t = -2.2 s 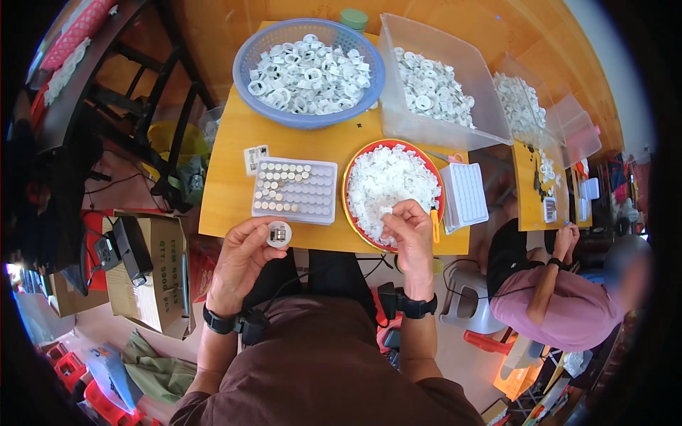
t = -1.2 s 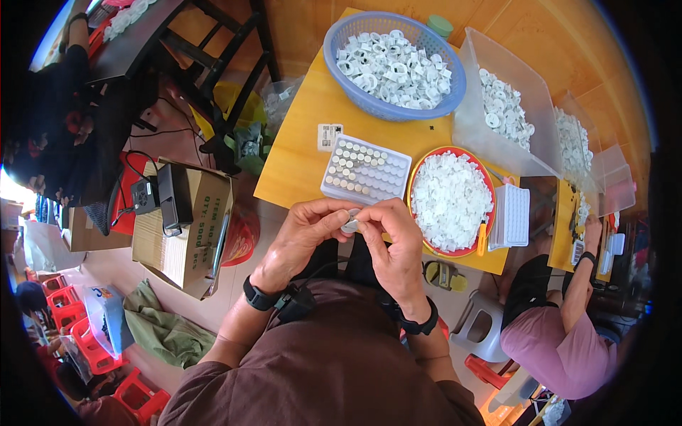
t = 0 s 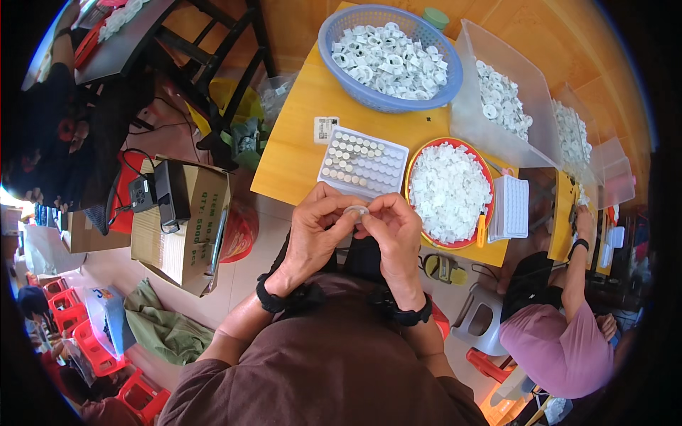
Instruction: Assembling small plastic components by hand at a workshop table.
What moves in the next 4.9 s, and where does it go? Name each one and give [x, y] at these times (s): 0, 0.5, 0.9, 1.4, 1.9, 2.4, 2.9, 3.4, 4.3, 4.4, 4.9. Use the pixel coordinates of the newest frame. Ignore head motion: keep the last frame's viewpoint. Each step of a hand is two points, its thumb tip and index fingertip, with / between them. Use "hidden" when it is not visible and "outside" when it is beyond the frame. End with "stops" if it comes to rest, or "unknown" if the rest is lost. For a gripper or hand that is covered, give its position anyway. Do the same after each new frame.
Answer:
round white plastic housing: [356, 213] [355, 211] [363, 212] [368, 217] [368, 212] [375, 203] hidden hidden hidden hidden hidden
round white plastic housing: hidden hidden hidden hidden hidden hidden hidden hidden [412, 78] [416, 116] [365, 201]
left hand: [356, 214]/[363, 203] [353, 208]/[360, 199] [352, 214]/[361, 192] [354, 223]/[366, 200] [358, 217]/[366, 201] [361, 209]/[370, 200] [370, 209]/[378, 185] [300, 198]/[309, 190] [297, 196]/[306, 190] [304, 192]/[314, 186] [366, 197]/[370, 182]
right hand: [363, 215]/[369, 211] [359, 212]/[365, 209] [368, 216]/[370, 203] [371, 221]/[371, 205] [374, 217]/[377, 205] [381, 214]/[389, 207] [485, 168]/[487, 160] [428, 119]/[430, 111] [418, 77]/[412, 75] [434, 109]/[415, 98] [385, 190]/[372, 185]

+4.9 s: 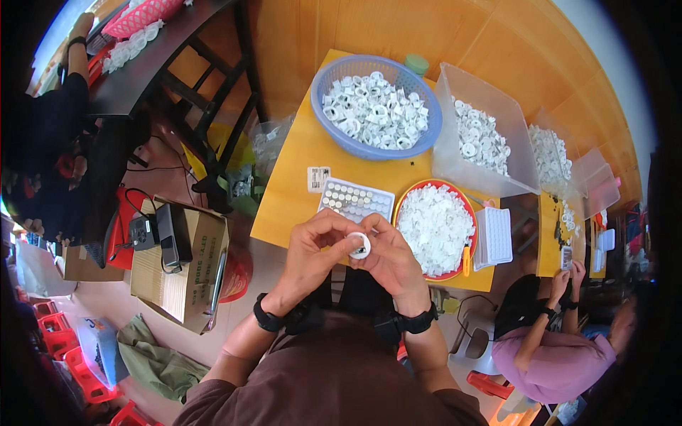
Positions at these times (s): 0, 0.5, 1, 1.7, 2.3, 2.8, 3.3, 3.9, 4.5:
round white plastic housing: [358, 246] [350, 261] [343, 255] [316, 249] [320, 248] [318, 244] [316, 246] [327, 245] [326, 247]
left hand: [359, 243]/[362, 229] [348, 259]/[349, 248] [339, 265]/[341, 245] [310, 253]/[315, 238] [309, 247]/[319, 236] [306, 241]/[319, 232] [303, 243]/[316, 234] [315, 243]/[328, 232] [317, 245]/[328, 236]
right hand: [375, 235]/[364, 231] [359, 261]/[359, 250] [351, 256]/[355, 253] [359, 222]/[351, 209] [363, 219]/[361, 212] [356, 223]/[356, 216] [350, 223]/[352, 219] [338, 247]/[340, 241] [337, 259]/[333, 246]

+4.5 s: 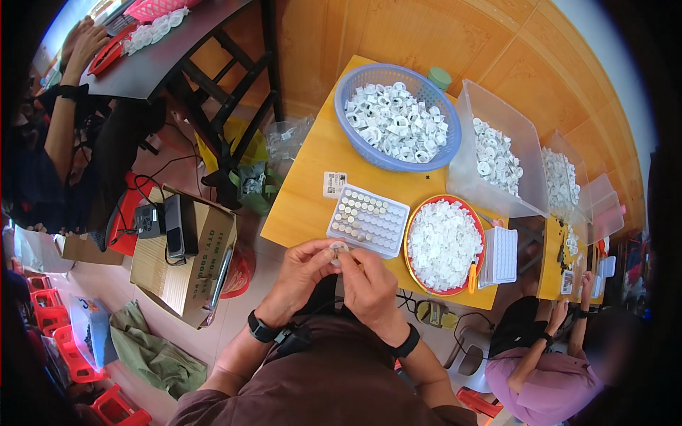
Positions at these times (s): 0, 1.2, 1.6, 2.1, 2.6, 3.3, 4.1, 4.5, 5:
round white plastic housing: [338, 252] [341, 254] [342, 253] [343, 256] [355, 259] [358, 259] [362, 259] [351, 251] [354, 253]
silver button batteries: hidden [342, 254] [342, 254] [343, 256] [355, 260] [358, 258] [362, 260] [351, 252] [353, 253]
left hand: [330, 250]/[340, 241] [332, 253]/[341, 239] [333, 254]/[341, 242] [336, 253]/[346, 245] [349, 256]/[358, 248] [354, 258]/[362, 249] [351, 254]/[362, 247] [338, 244]/[350, 238] [342, 247]/[354, 240]
right hand: [347, 266]/[346, 253] [354, 253]/[355, 247] [355, 259]/[354, 251] [354, 260]/[354, 253] [362, 261]/[363, 255] [363, 257]/[370, 249] [422, 254]/[423, 249] [432, 271]/[438, 261] [439, 264]/[440, 256]

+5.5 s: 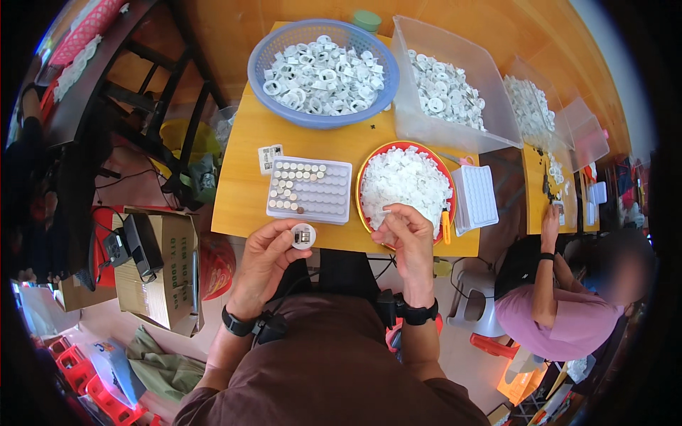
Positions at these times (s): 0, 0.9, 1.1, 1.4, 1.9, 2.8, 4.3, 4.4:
round white plastic housing: [303, 235] [307, 238] [312, 240] [311, 244] [310, 248] [322, 229] [332, 232] [332, 232]
small white plastic cover: [386, 213] [378, 216] [365, 222] [318, 246] [309, 251] [323, 229] hidden hidden
left hand: [287, 231]/[300, 222] [292, 233]/[305, 225] [296, 234]/[309, 225] [297, 238]/[311, 230] [301, 239]/[317, 231] [317, 226]/[323, 218] [322, 242]/[328, 220] [321, 242]/[328, 220]
right hand: [389, 218]/[385, 210] [380, 218]/[377, 206] [370, 223]/[370, 214] [328, 248]/[321, 238] [321, 248]/[313, 240] [331, 236]/[336, 227] [340, 233]/[338, 221] [341, 233]/[338, 221]

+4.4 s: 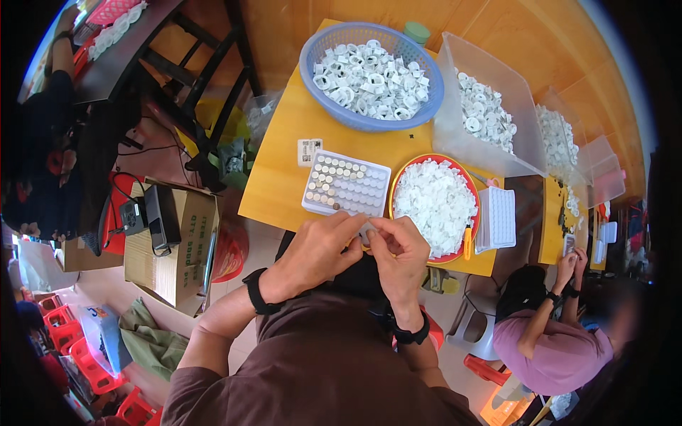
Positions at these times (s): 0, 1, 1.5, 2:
round white plastic housing: [365, 231] [359, 227] [351, 232] hidden
left hand: [354, 240]/[364, 219] [353, 232]/[363, 217] [346, 235]/[356, 224] [345, 262]/[358, 247]
right hand: [373, 234]/[373, 222] [366, 235]/[370, 226] [356, 238]/[360, 230] [502, 168]/[504, 158]

